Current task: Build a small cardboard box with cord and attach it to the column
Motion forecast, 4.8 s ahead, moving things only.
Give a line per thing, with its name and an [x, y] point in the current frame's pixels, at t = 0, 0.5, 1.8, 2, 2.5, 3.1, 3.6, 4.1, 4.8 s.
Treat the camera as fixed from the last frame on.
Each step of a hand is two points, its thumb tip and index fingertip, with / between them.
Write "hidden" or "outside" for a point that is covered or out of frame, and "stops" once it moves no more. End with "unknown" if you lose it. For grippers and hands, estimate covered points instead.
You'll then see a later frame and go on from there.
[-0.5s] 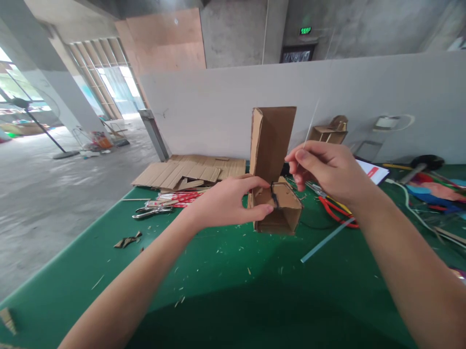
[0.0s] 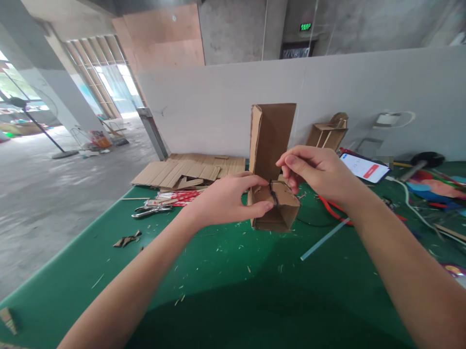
small cardboard box with black cord: [275, 206] [274, 206] [270, 203] [269, 203] [271, 199] [272, 196] [273, 199] [274, 194] [279, 184]
thin metal rod: [299, 105] [298, 104] [307, 116] [304, 117] [301, 128] [296, 139] [295, 143] [291, 150] [298, 159]
left hand: [272, 206]/[270, 186] [271, 206]/[270, 189] [267, 201]/[267, 186] [266, 202]/[267, 186] [268, 194]/[268, 180] [268, 192]/[268, 177] [269, 195]/[269, 179] [269, 190]/[269, 173] [261, 178]/[253, 160]
right hand: [285, 159]/[279, 169] [283, 160]/[277, 170] [286, 160]/[281, 171] [285, 160]/[281, 172] [282, 164]/[277, 174] [282, 163]/[275, 164] [284, 161]/[277, 168] [282, 169]/[273, 173] [285, 183]/[271, 159]

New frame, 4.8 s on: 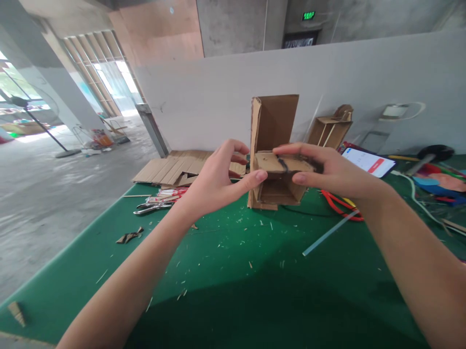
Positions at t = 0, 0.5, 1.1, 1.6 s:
small cardboard box with black cord: [280, 178] [307, 149] [302, 153] [332, 127]
thin metal rod: [301, 152] [328, 143] [317, 153] [330, 148]
thin metal rod: hidden hidden [249, 203] [251, 182]
left hand: [262, 172]/[253, 154] [251, 226]/[249, 226] [263, 204]/[272, 202] [267, 158]/[275, 162]
right hand: [287, 177]/[272, 153] [318, 142]/[310, 128] [306, 149]/[302, 135] [370, 107]/[331, 109]

